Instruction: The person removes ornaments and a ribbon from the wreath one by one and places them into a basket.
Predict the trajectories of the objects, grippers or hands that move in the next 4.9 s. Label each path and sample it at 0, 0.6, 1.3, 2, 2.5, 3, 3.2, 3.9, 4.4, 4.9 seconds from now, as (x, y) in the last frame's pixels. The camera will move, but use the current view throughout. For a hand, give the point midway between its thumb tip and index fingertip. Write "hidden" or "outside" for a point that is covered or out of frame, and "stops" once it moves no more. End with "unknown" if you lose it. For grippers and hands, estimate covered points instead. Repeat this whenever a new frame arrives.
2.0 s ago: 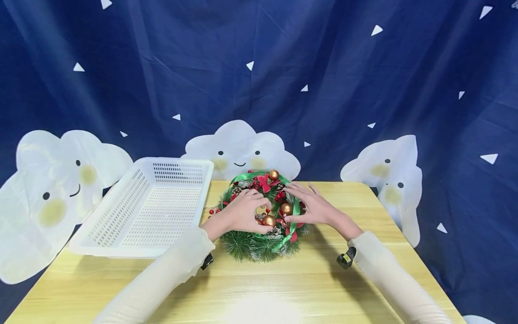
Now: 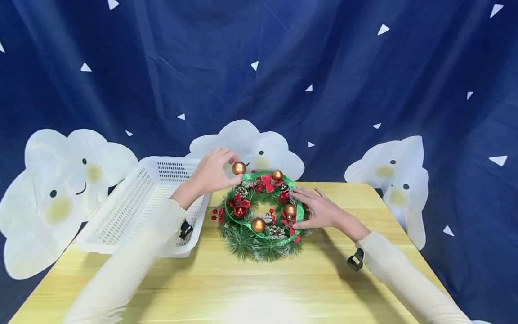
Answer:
gold ball ornament: (239, 168) (202, 160) (199, 178) (198, 185) stops
left hand: (237, 171) (200, 161) (196, 179) (195, 188) (196, 188) (195, 185) (196, 178) (226, 146) (250, 175) (248, 196)

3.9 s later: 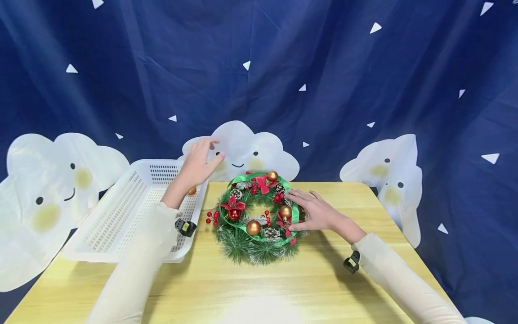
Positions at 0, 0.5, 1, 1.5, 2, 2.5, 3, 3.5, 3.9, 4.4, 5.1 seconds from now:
red ball ornament: (234, 214) (234, 214) (234, 214) (234, 212) (235, 214) (235, 212) (235, 201) (220, 171) (199, 149) (180, 155) (172, 178)
left hand: (219, 148) (244, 177) (242, 198) (239, 210) (237, 216) (238, 214) (238, 203) (222, 174) (199, 150) (180, 154) (171, 177)

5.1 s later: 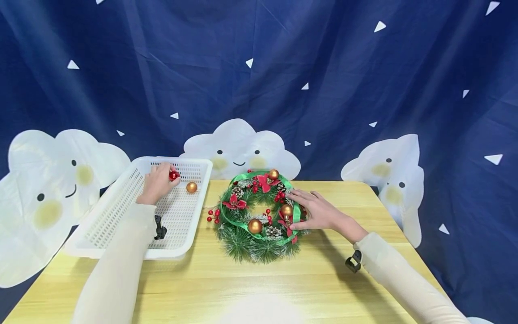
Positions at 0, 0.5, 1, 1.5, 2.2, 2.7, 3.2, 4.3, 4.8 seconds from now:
red ball ornament: (173, 176) (177, 182) (178, 185) (177, 188) stops
left hand: (173, 175) (176, 183) (176, 187) (177, 188) (178, 188) (179, 187) (180, 181) (234, 153) (261, 188)

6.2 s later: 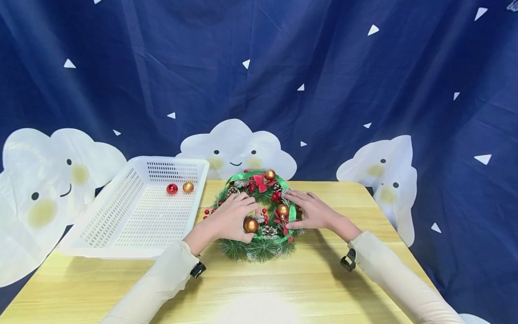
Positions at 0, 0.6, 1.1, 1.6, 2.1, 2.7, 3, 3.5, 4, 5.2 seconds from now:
gold ball ornament: (251, 225) (250, 225) (251, 221) (252, 213) (248, 196) (223, 161) (218, 156) (251, 167) (261, 179) (269, 198)
left hand: (254, 228) (252, 229) (253, 226) (252, 217) (248, 200) (223, 164) (219, 159) (252, 169) (264, 181) (270, 203)

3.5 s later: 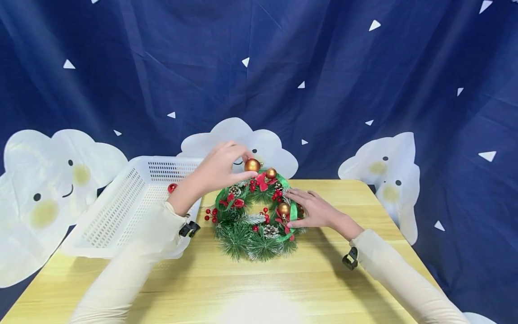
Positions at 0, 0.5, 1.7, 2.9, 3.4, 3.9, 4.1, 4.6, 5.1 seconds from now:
gold ball ornament: (252, 167) (262, 179) (270, 197) (259, 185) (257, 185) (257, 187) (256, 187) (253, 188) (243, 190)
left hand: (253, 169) (265, 180) (271, 202) (261, 192) (263, 189) (259, 190) (256, 191) (250, 194) (245, 197)

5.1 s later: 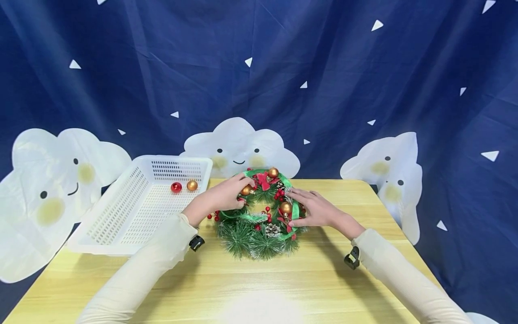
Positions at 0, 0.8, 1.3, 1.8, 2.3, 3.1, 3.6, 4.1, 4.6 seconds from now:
gold ball ornament: (245, 189) (225, 181) (196, 159) (169, 163) (159, 174) (162, 185) (163, 188) stops
left hand: (247, 196) (226, 183) (196, 162) (169, 163) (158, 174) (160, 186) (160, 189) (160, 189) (162, 176)

